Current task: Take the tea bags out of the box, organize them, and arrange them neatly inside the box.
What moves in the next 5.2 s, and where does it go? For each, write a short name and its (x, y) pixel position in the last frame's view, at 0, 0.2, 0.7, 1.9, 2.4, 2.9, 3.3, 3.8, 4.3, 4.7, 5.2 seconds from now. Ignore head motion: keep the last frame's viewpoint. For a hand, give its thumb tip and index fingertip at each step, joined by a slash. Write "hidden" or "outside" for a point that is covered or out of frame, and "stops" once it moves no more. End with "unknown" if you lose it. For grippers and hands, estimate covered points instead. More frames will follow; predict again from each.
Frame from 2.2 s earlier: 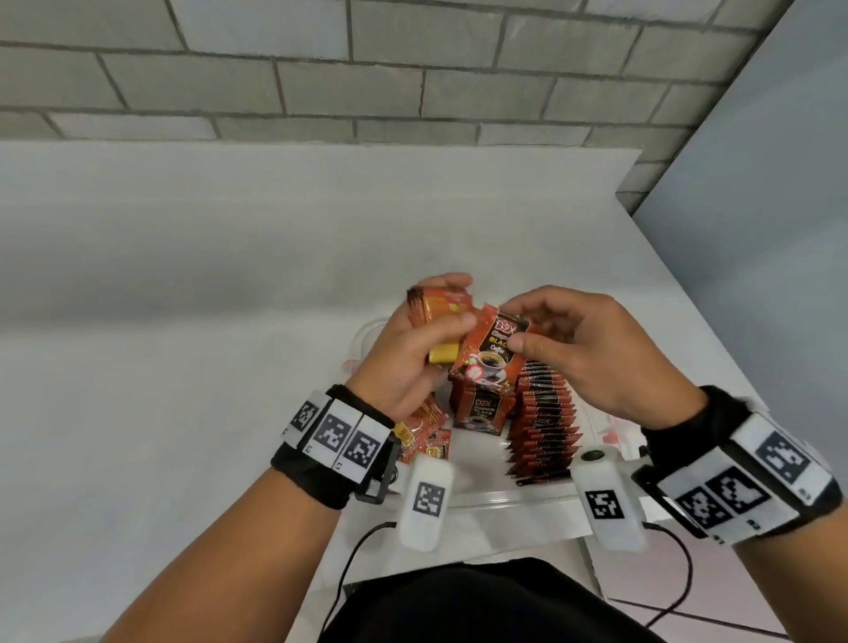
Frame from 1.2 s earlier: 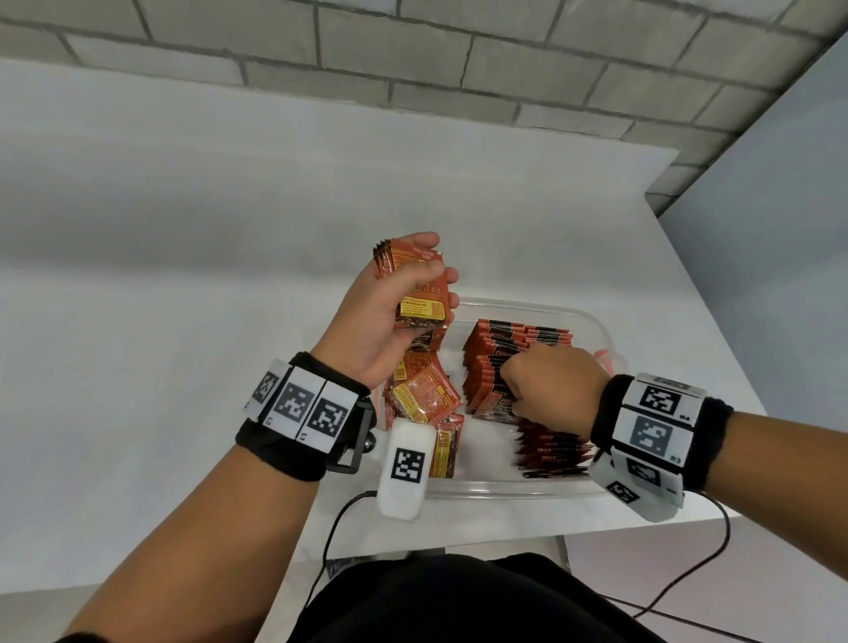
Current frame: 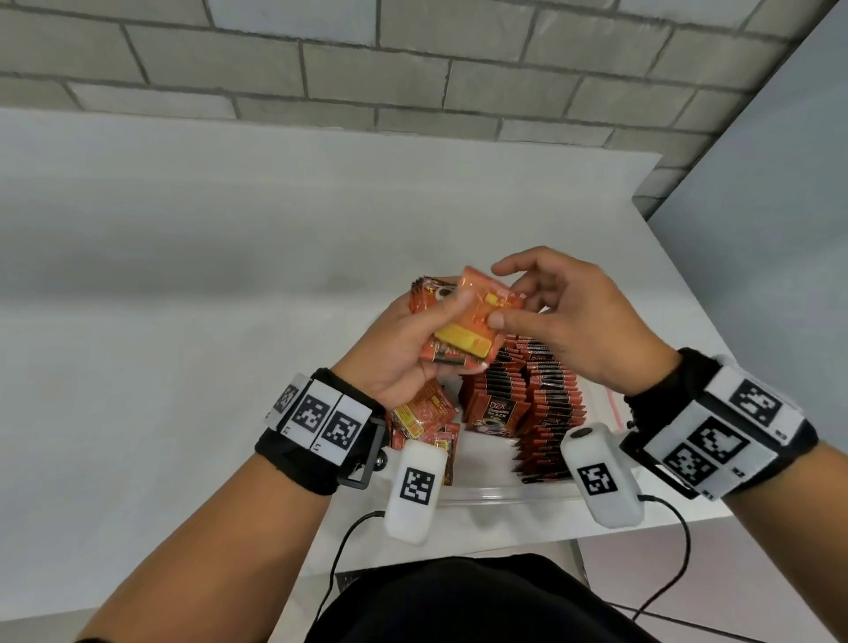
stack of orange-and-black sachets: (437, 322) (430, 308) (424, 303) (404, 290) (400, 303) (407, 308) (427, 319) (444, 326) (438, 319) (437, 318) (407, 309)
orange-and-black sachet: (474, 316) (492, 283) (471, 303) (498, 419) (483, 414) (478, 422) (486, 422) (486, 422) (486, 422) (486, 422) hidden
orange-and-black sachet: hidden hidden hidden hidden hidden hidden hidden (464, 328) (504, 325) (509, 323) (485, 424)
left hand: (486, 291)/(488, 291) (454, 273)/(468, 268) (465, 309)/(465, 259) (410, 273)/(420, 245) (408, 287)/(421, 261) (415, 285)/(429, 267) (439, 309)/(444, 294) (474, 325)/(477, 287) (472, 299)/(479, 282) (463, 303)/(465, 278) (422, 284)/(425, 276)
right hand: (486, 319)/(493, 275) (497, 297)/(509, 285) (486, 310)/(496, 284) (508, 411)/(504, 401) (500, 400)/(506, 403) (493, 407)/(503, 398) (484, 367)/(494, 361) (494, 325)/(482, 280) (508, 306)/(499, 290) (510, 309)/(506, 300) (495, 417)/(486, 413)

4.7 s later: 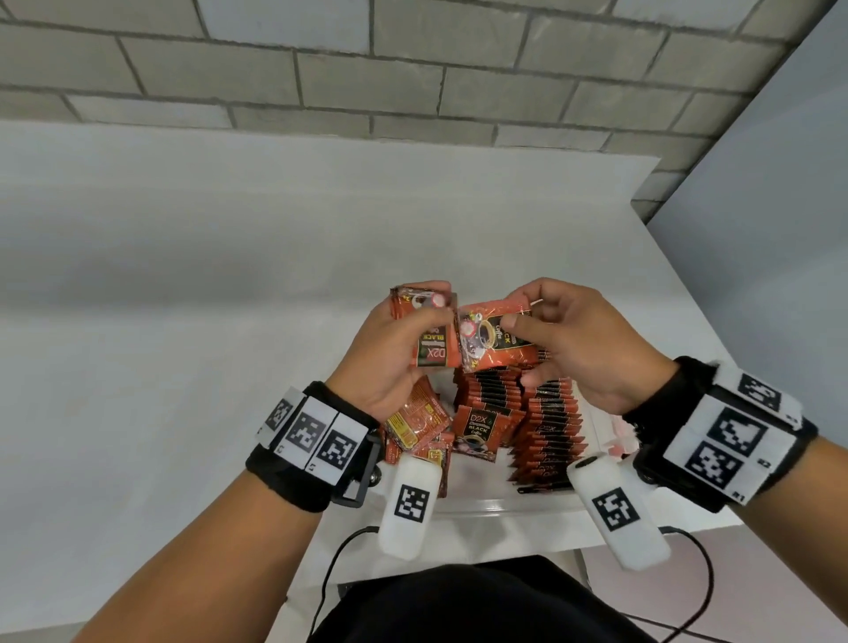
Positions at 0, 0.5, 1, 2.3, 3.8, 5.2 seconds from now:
stack of orange-and-black sachets: (428, 327) (398, 319) (402, 318) (433, 334) (420, 326) (433, 335)
orange-and-black sachet: (497, 334) (477, 434) (459, 433) (484, 430) hidden hidden
orange-and-black sachet: hidden hidden hidden (454, 335) (484, 434) (480, 431)
left hand: (454, 313)/(456, 287) (413, 293)/(417, 285) (414, 292)/(420, 287) (465, 318)/(467, 299) (439, 299)/(442, 290) (438, 309)/(451, 302)
right hand: (501, 319)/(498, 309) (489, 427)/(480, 422) (486, 434)/(482, 432) (487, 311)/(484, 298) (506, 426)/(504, 427) (486, 403)/(504, 392)

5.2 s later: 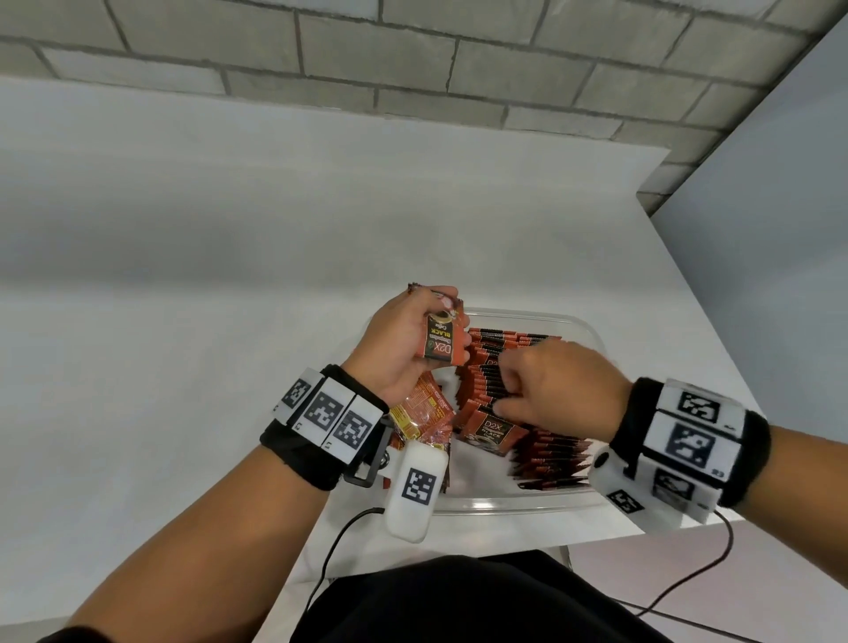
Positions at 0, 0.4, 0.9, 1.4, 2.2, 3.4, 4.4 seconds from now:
stack of orange-and-black sachets: (441, 327) (453, 321) (455, 326) (435, 323) (433, 321) (443, 332) (494, 435)
orange-and-black sachet: hidden (483, 323) (522, 299) (483, 430) (477, 426) (490, 436) hidden
left hand: (448, 300)/(460, 294) (487, 306)/(488, 299) (496, 305)/(494, 298) (456, 293)/(461, 290) (465, 297)/(462, 285) (451, 311)/(462, 305) (489, 313)/(471, 327)
right hand: (492, 399)/(511, 389) (491, 348)/(502, 328) (539, 300)/(535, 291) (501, 437)/(501, 434) (505, 415)/(504, 425) (492, 423)/(515, 408) (515, 438)/(512, 432)

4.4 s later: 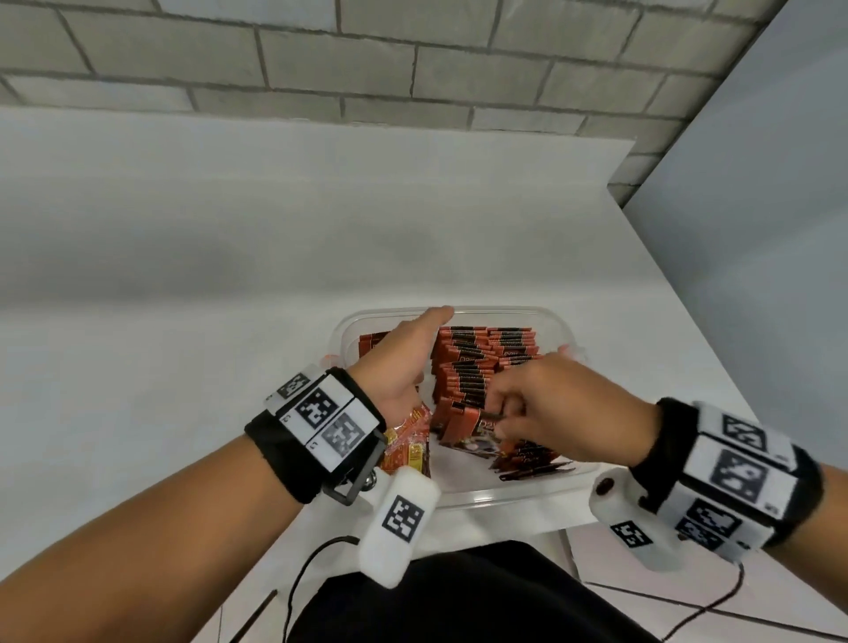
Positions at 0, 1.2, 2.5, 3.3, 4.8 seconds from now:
left hand: (454, 306)/(442, 322) (476, 333)/(478, 349) (463, 345)/(475, 376) (463, 337)/(477, 371) (455, 321)/(481, 356)
right hand: (486, 427)/(483, 421) (480, 411)/(474, 409) (465, 458)/(503, 457) (473, 463)/(501, 468) (496, 363)/(479, 355)

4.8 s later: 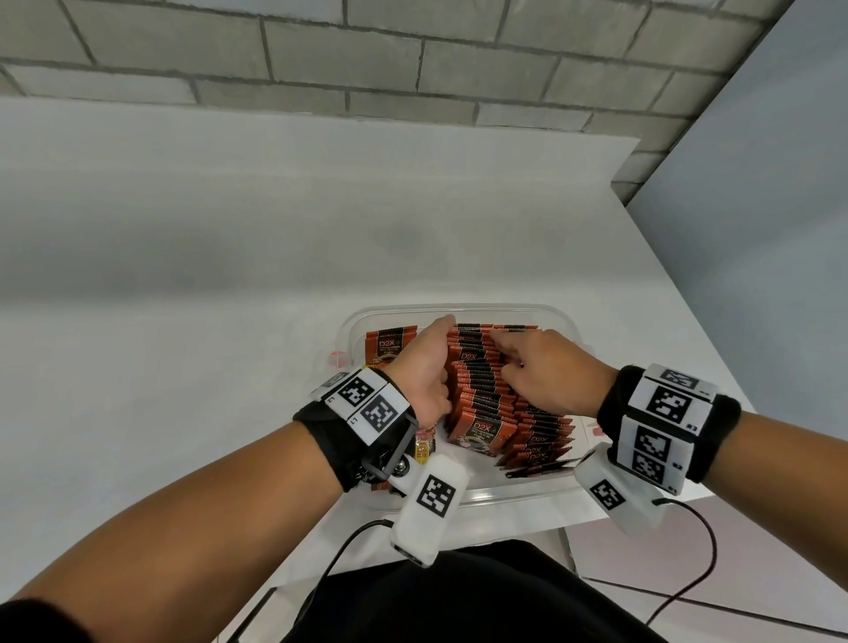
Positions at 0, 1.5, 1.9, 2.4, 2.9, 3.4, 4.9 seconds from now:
bunch of orange sachets with yellow labels: (423, 444) (423, 444) (407, 442) stops
left hand: (463, 318)/(489, 354) (354, 338)/(354, 306) stops
right hand: (504, 360)/(486, 352) (387, 411)/(398, 410) (397, 443)/(379, 378) (385, 432)/(380, 397) (381, 440)/(371, 395) (383, 440)/(377, 388) (386, 459)/(384, 432)

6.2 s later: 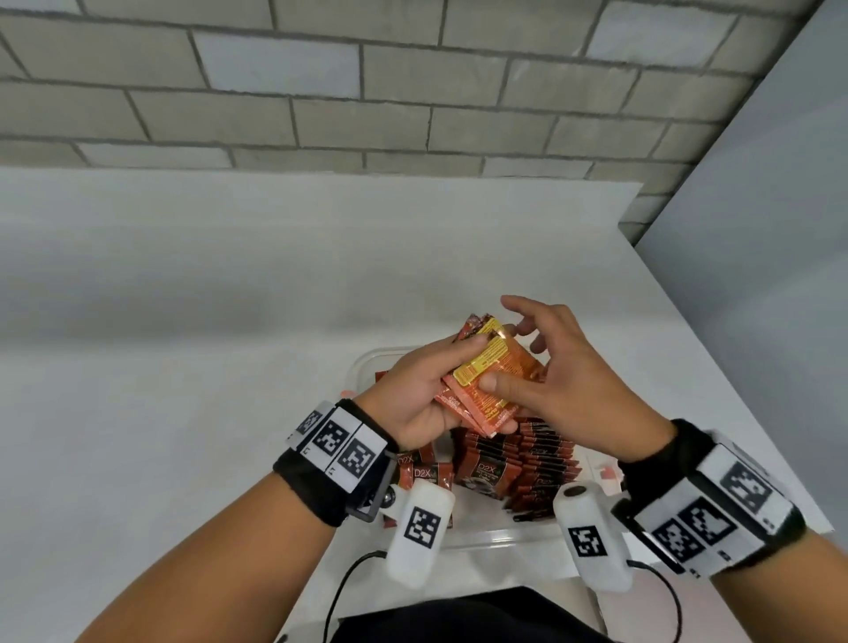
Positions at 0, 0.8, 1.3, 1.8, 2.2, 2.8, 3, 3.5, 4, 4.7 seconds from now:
bunch of orange sachets with yellow labels: (486, 377) (497, 376) (511, 371) (521, 374) (528, 375) (494, 371) (488, 381) (493, 376) (473, 377) (470, 387)
orange-and-black sachet: hidden hidden hidden hidden hidden hidden hidden hidden (534, 356) (509, 379)
left hand: (486, 342)/(516, 343) (495, 375)/(506, 355) (491, 366)/(497, 351) (485, 367)/(501, 354) (491, 355)/(506, 353) (502, 340)/(517, 311) (506, 349)/(517, 355) (514, 364)/(520, 353) (504, 329)/(519, 323) (505, 390)/(518, 362)
right hand: (479, 377)/(496, 289) (554, 337)/(537, 328) (547, 351)/(534, 334) (547, 365)/(528, 350) (556, 362)/(540, 340) (488, 358)/(481, 322) (453, 443)/(467, 288) (459, 418)/(466, 298) (516, 366)/(529, 357) (512, 356)/(503, 337)

